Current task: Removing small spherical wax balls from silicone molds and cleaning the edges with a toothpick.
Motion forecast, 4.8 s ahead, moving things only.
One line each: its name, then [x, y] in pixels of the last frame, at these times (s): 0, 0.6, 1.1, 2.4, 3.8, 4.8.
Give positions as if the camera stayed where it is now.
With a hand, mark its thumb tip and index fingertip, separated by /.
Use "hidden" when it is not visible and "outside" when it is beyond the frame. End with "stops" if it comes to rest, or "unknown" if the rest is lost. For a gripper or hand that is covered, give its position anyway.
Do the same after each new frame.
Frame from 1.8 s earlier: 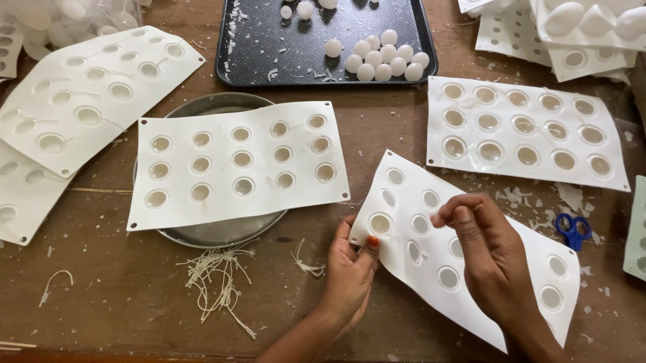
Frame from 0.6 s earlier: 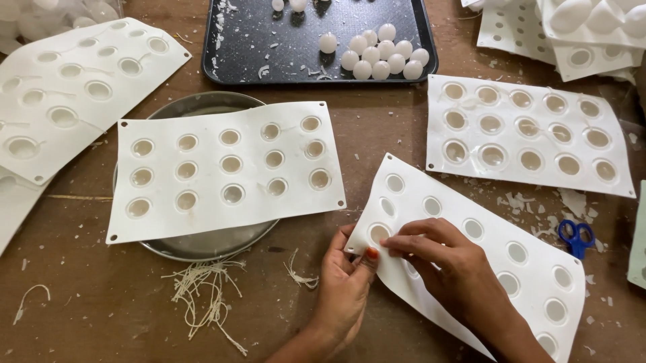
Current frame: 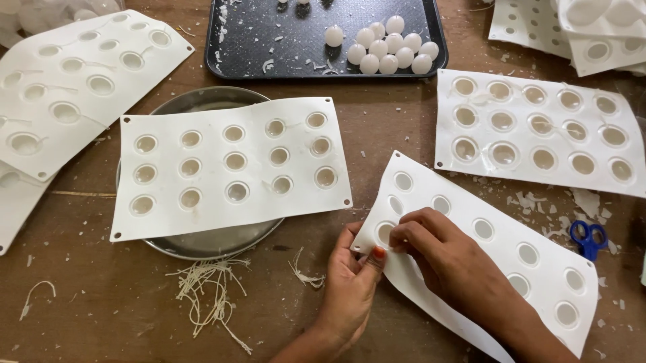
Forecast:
white silicone sphere mold: [479, 258] [459, 259] [460, 256] [483, 268] stops
wooden toothpick: hidden hidden hidden [409, 228] [398, 245] [399, 245]
left hand: [380, 246]/[378, 226] [380, 248]/[377, 230] [371, 242]/[373, 226] [386, 247]/[385, 222] [390, 254]/[387, 222] [387, 248]/[393, 228]
right hand: [404, 251]/[397, 236] [314, 50]/[313, 56] [357, 83]/[349, 97] [420, 237]/[420, 223] [435, 265]/[411, 239] [423, 251]/[404, 231]

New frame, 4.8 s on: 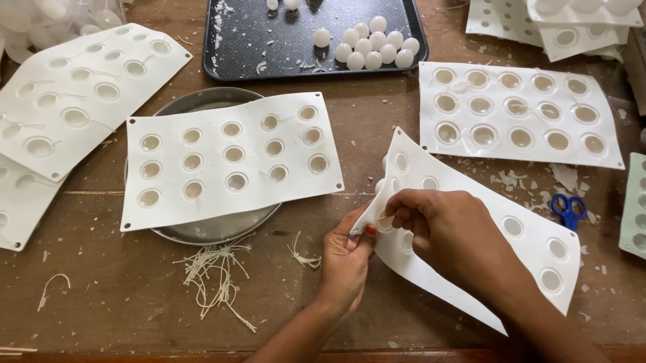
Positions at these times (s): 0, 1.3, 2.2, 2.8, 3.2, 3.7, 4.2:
wooden toothpick: [386, 218] [384, 226] [394, 227] [383, 228] [375, 227] [408, 229] [445, 230]
left hand: [377, 225]/[381, 206] [372, 226]/[372, 200] [372, 227]/[373, 201] stops
right hand: [408, 222]/[390, 205] [422, 241]/[396, 217] [428, 240]/[406, 220] [405, 234]/[388, 227] [394, 245]/[385, 222] [386, 244]/[378, 223] [437, 228]/[444, 215]

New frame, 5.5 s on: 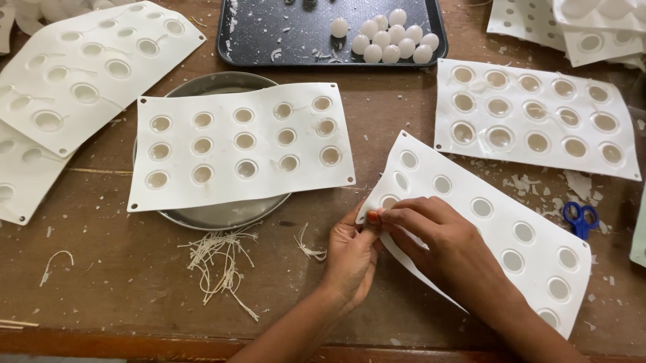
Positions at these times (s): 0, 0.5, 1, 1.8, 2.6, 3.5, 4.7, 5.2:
white silicone sphere mold: [474, 237] [473, 236] [462, 236] [459, 233] [505, 262] [483, 255] [477, 255] [475, 253]
white wax ball: [390, 204] [395, 207] [391, 205] [387, 205] hidden [392, 221] [389, 229] [389, 226]
left hand: [378, 214]/[384, 206] [380, 215]/[388, 198] [376, 213]/[385, 196] [371, 212]/[381, 197] [401, 227]/[400, 201] [374, 215]/[383, 204] [372, 210]/[382, 220] [372, 216]/[378, 213]
right hand: [389, 233]/[380, 210] [403, 234]/[394, 221] [399, 124]/[404, 133] [361, 75]/[357, 100] [414, 227]/[408, 179] [396, 234]/[382, 204] [407, 227]/[389, 219] [406, 227]/[390, 219]

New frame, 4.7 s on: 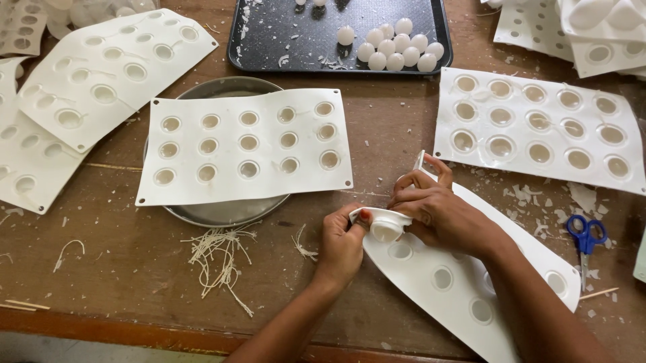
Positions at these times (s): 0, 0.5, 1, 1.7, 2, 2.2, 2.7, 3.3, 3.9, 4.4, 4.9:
white silicone sphere mold: [472, 260] [470, 258] [467, 257] [471, 254] [470, 246] [468, 248] [470, 251] [464, 253] [457, 251] [460, 250] [453, 245]
white wax ball: [386, 231] [386, 228] [387, 228] [393, 216] [395, 212] [389, 218] [387, 221] [400, 214] [414, 222] [442, 237] [503, 240]
left hand: [370, 212]/[379, 221] [371, 218]/[376, 214] [372, 224]/[379, 214] [372, 208]/[381, 212] [377, 211]/[383, 212] [369, 216]/[375, 216] [368, 211]/[374, 217] [363, 208]/[370, 211] [386, 211]/[376, 210] [378, 209]/[368, 209] [363, 216]/[360, 193]
right hand: [404, 229]/[386, 221] [403, 230]/[387, 221] [401, 229]/[389, 218] [408, 225]/[395, 165] [384, 231]/[401, 197] [378, 231]/[396, 202] [384, 237]/[393, 206] [404, 221]/[393, 199] [408, 233]/[413, 216] [434, 248]/[439, 227] [500, 247]/[496, 225]

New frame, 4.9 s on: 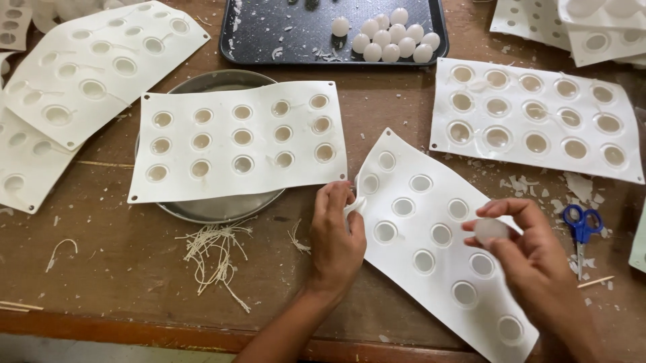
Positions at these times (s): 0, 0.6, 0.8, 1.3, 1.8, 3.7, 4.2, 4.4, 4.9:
white silicone sphere mold: [441, 237] [443, 243] [455, 244] [479, 236] [480, 240] [462, 86] outside outside outside
white wax ball: [491, 232] [569, 320] [597, 311] hidden hidden hidden hidden hidden hidden
left hand: [351, 210]/[348, 186] [350, 205]/[339, 199] [360, 219]/[347, 198] [385, 253]/[353, 234] [373, 217]/[350, 209] [309, 67]/[306, 76] outside outside outside
right hand: [488, 238]/[484, 217] [522, 289]/[543, 291] [547, 287]/[564, 280] [574, 240]/[610, 226] [455, 268]/[448, 247] [617, 3]/[610, 13] unknown

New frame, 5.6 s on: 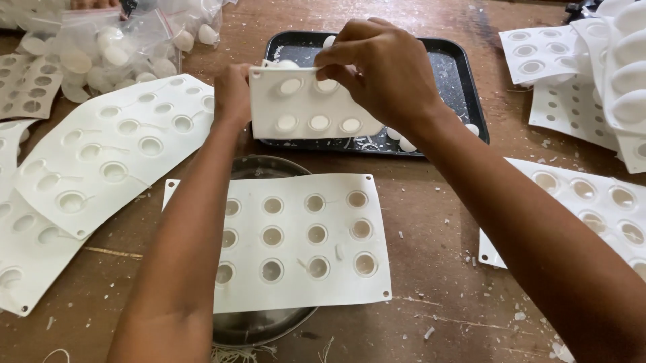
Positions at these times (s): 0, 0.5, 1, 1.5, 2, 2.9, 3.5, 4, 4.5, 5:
white silicone sphere mold: [308, 101] [310, 102] [304, 80] [465, 192] [458, 327] [477, 326] stops
white wax ball: hidden hidden hidden hidden outside [559, 292] hidden hidden [429, 75] [430, 79]
left hand: [264, 79]/[262, 75] [262, 64]/[256, 62] [244, 48]/[239, 48] [188, 161]/[176, 181] [410, 326]/[384, 302] [386, 308]/[363, 295] [382, 320]/[372, 303] [385, 317]/[376, 303] [384, 314]/[380, 305] [378, 314]/[375, 309]
right hand: [318, 73]/[318, 73] [328, 76]/[326, 73] [347, 66]/[349, 64] outside outside [548, 305]/[539, 263] [389, 86]/[393, 73] [390, 96]/[371, 80] [427, 81]/[426, 63] [378, 98]/[378, 103]

